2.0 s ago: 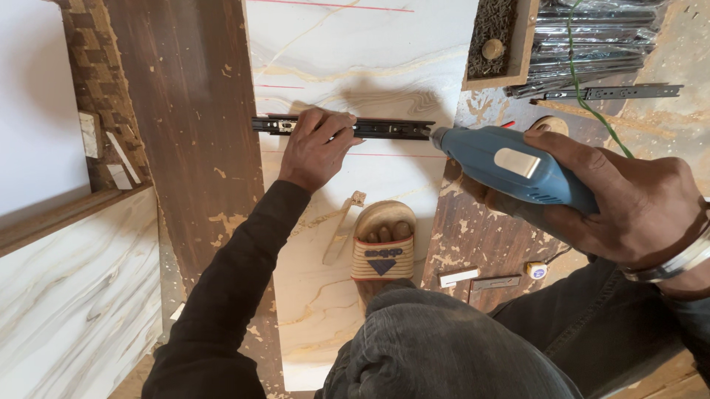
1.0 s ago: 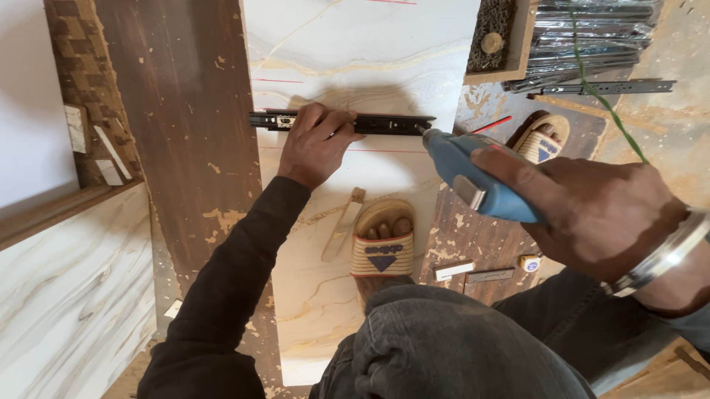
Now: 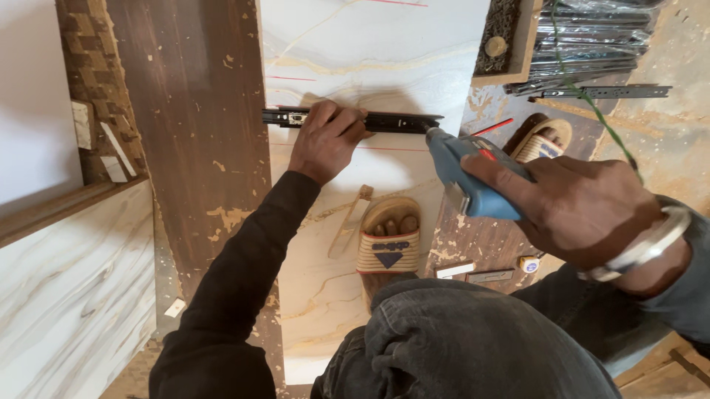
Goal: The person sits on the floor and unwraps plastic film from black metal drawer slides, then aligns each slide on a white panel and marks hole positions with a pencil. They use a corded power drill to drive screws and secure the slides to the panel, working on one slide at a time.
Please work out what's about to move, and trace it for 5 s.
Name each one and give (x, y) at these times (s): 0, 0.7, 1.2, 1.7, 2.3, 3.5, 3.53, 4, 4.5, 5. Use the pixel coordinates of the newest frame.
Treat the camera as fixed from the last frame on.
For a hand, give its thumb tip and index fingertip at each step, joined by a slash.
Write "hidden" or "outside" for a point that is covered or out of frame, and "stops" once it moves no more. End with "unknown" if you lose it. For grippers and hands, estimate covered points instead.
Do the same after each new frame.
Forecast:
blue corded power drill: (475, 177) (652, 139) outside outside outside (506, 170) (505, 169) (536, 141) (532, 144) (514, 142)
small dark screw: hidden hidden hidden hidden (560, 36) (359, 140) (359, 140) (362, 117) (361, 117) hidden
left hand: (367, 132)/(359, 130) (403, 135)/(388, 121) (499, 36)/(501, 36) (487, 34)/(484, 37) (575, 13)/(569, 18) (348, 136)/(365, 135) (348, 136)/(366, 136) (295, 143)/(269, 135) (324, 140)/(304, 124) (336, 146)/(321, 126)
right hand: (502, 202)/(475, 156) (629, 169)/(663, 144) (693, 148)/outside outside outside (526, 203)/(534, 141) (526, 202)/(534, 140) (544, 181)/(539, 135) (540, 180)/(536, 131) (528, 176)/(528, 123)

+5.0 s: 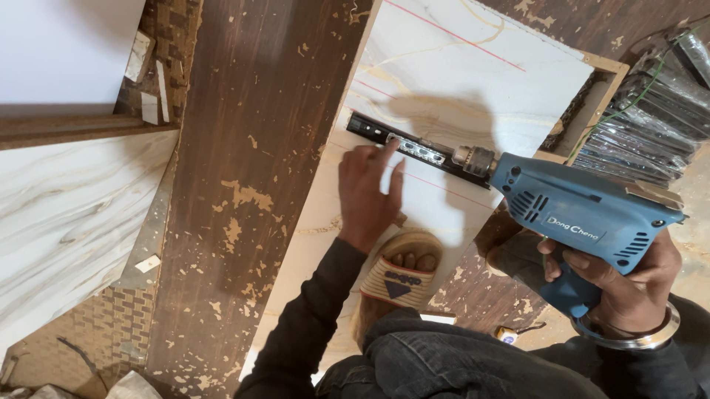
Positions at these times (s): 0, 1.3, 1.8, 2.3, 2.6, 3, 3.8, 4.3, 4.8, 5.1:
blue corded power drill: (574, 216) (493, 188) (485, 188) (480, 184) (467, 189) (450, 200) (444, 199) (416, 205) (411, 200) (411, 197)
black metal drawer slide: (419, 151) (397, 138) (391, 136) (392, 134) (388, 132) (416, 142) stops
small dark screw: hidden hidden hidden hidden hidden (367, 127) (365, 128) (361, 122) (362, 115) (360, 114)
left hand: (397, 162)/(391, 139) (354, 117)/(344, 113) (354, 118)/(344, 111) (354, 115)/(344, 112) (355, 116)/(342, 111) (353, 116)/(343, 112) (356, 116)/(343, 113) (350, 118)/(346, 103) stops
right hand: (577, 250)/(591, 204) (505, 222)/(528, 164) (495, 220)/(521, 163) (492, 218)/(515, 163) (484, 224)/(510, 167) (485, 235)/(490, 184) (474, 239)/(480, 179) (459, 241)/(417, 194) (439, 264)/(391, 208) (440, 252)/(393, 200)

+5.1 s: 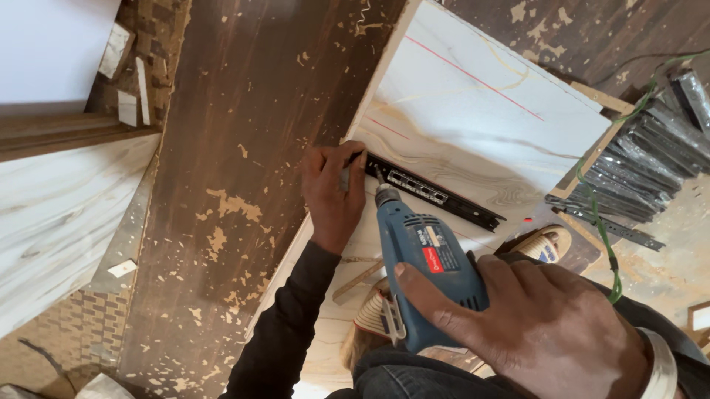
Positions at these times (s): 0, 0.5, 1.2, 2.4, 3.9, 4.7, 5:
blue corded power drill: (427, 264) (385, 287) (386, 322) (607, 301) (553, 183) (519, 192) (519, 192)
black metal drawer slide: (432, 193) (428, 193) (421, 194) (402, 225) stops
small wooden spacer block: (357, 282) (357, 282) hidden (374, 283) (342, 167) (397, 215) (419, 225)
left hand: (359, 157)/(359, 146) (360, 156)/(359, 142) (358, 157)/(356, 147) (376, 285)/(360, 260) (334, 177)/(329, 157) (384, 207)/(370, 190) (401, 221)/(392, 198)
right hand: (455, 324)/(409, 268) (464, 295)/(397, 245) (455, 272)/(399, 230) (554, 258)/(555, 231) (577, 194)/(556, 184) (533, 227)/(541, 230) (542, 215)/(559, 224)

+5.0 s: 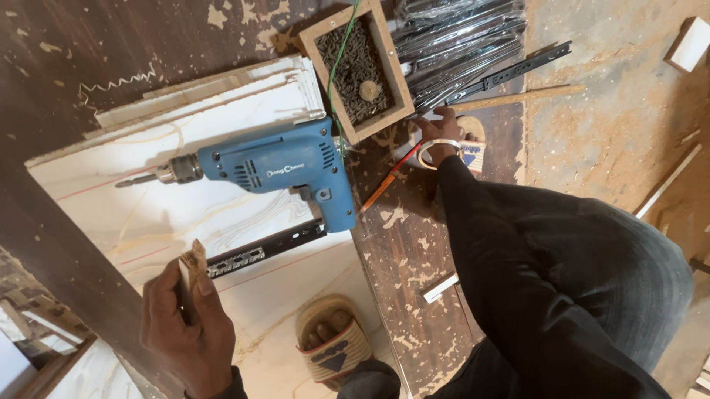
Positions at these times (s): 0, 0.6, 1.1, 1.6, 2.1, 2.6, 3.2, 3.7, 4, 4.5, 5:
blue corded power drill: (275, 164) (275, 164) (275, 164) (275, 164) (275, 164) (272, 164) (435, 122) (405, 136) stops
black metal drawer slide: (508, 73) (508, 73) (475, 100) (444, 116) (450, 38) (332, 112) (474, 126) (457, 125) (329, 111) (223, 173) (210, 169)
small wooden spacer block: (191, 277) (248, 267) (269, 266) (232, 274) (134, 247) (165, 266) (184, 298) (185, 316) (74, 292) (38, 243) (36, 232)
left hand: (199, 275)/(180, 264) (253, 267)/(234, 249) (269, 274)/(252, 254) (233, 277)/(213, 261) (163, 236)/(87, 228) (192, 256)/(149, 247) (210, 295)/(188, 274) (209, 316)/(184, 291) (79, 297)/(64, 269) (7, 253)/outside (47, 235)/outside
right hand: (412, 111)/(436, 102) (453, 87)/(471, 69) (438, 109)/(442, 90) (418, 120)/(415, 111) (397, 66)/(449, 11) (291, 186)/(347, 115) (426, 128)/(450, 145) (442, 110)/(451, 114) (325, 132)/(326, 106) (261, 177)/(247, 158) (244, 174)/(220, 154)

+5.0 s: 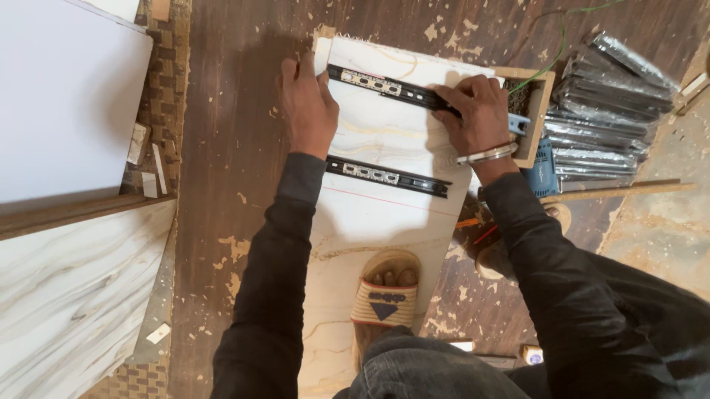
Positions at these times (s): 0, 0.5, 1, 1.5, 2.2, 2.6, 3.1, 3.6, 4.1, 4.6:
black metal drawer slide: (419, 96) (411, 94) (401, 96) (398, 94) (397, 95) (394, 98) (394, 102) (394, 103) (391, 98) (398, 103)
left hand: (322, 64)/(311, 39) (305, 68)/(307, 59) (313, 68)/(313, 63) (314, 73)/(313, 59) (318, 70)/(316, 58) (317, 71)/(315, 60) (317, 73)/(316, 60) (314, 77)/(312, 63) (355, 81)/(311, 81) (350, 89)/(302, 82)
right hand: (437, 113)/(438, 88) (419, 113)/(424, 82) (404, 109)/(406, 83) (416, 113)/(423, 81) (421, 112)/(427, 88) (424, 116)/(428, 89) (423, 121)/(426, 95) (420, 121)/(425, 95) (416, 120)/(422, 96) (421, 128)/(459, 81)

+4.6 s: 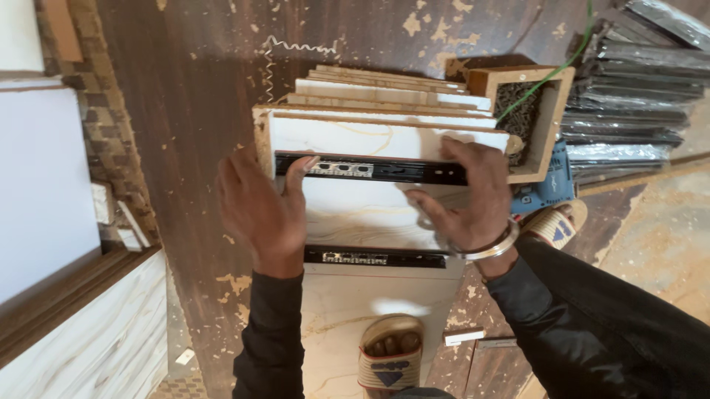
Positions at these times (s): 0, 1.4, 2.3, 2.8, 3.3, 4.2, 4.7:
black metal drawer slide: (375, 170) (372, 169) (357, 155) (350, 152) (349, 156) (349, 158) (350, 180)
small wooden spacer block: (264, 140) (264, 140) (256, 127) (254, 127) (252, 132) (170, 143) (384, 238)
left hand: (315, 157)/(255, 160) (315, 155)/(261, 157) (302, 146)/(255, 153) (298, 145)/(254, 152) (299, 148)/(251, 153) (177, 157)/(194, 155) (372, 237)/(398, 195)
right hand: (408, 192)/(449, 137) (433, 190)/(455, 168) (414, 176)/(432, 157) (405, 176)/(424, 154) (407, 177)/(424, 154) (408, 177)/(424, 160) (407, 189)/(425, 167)

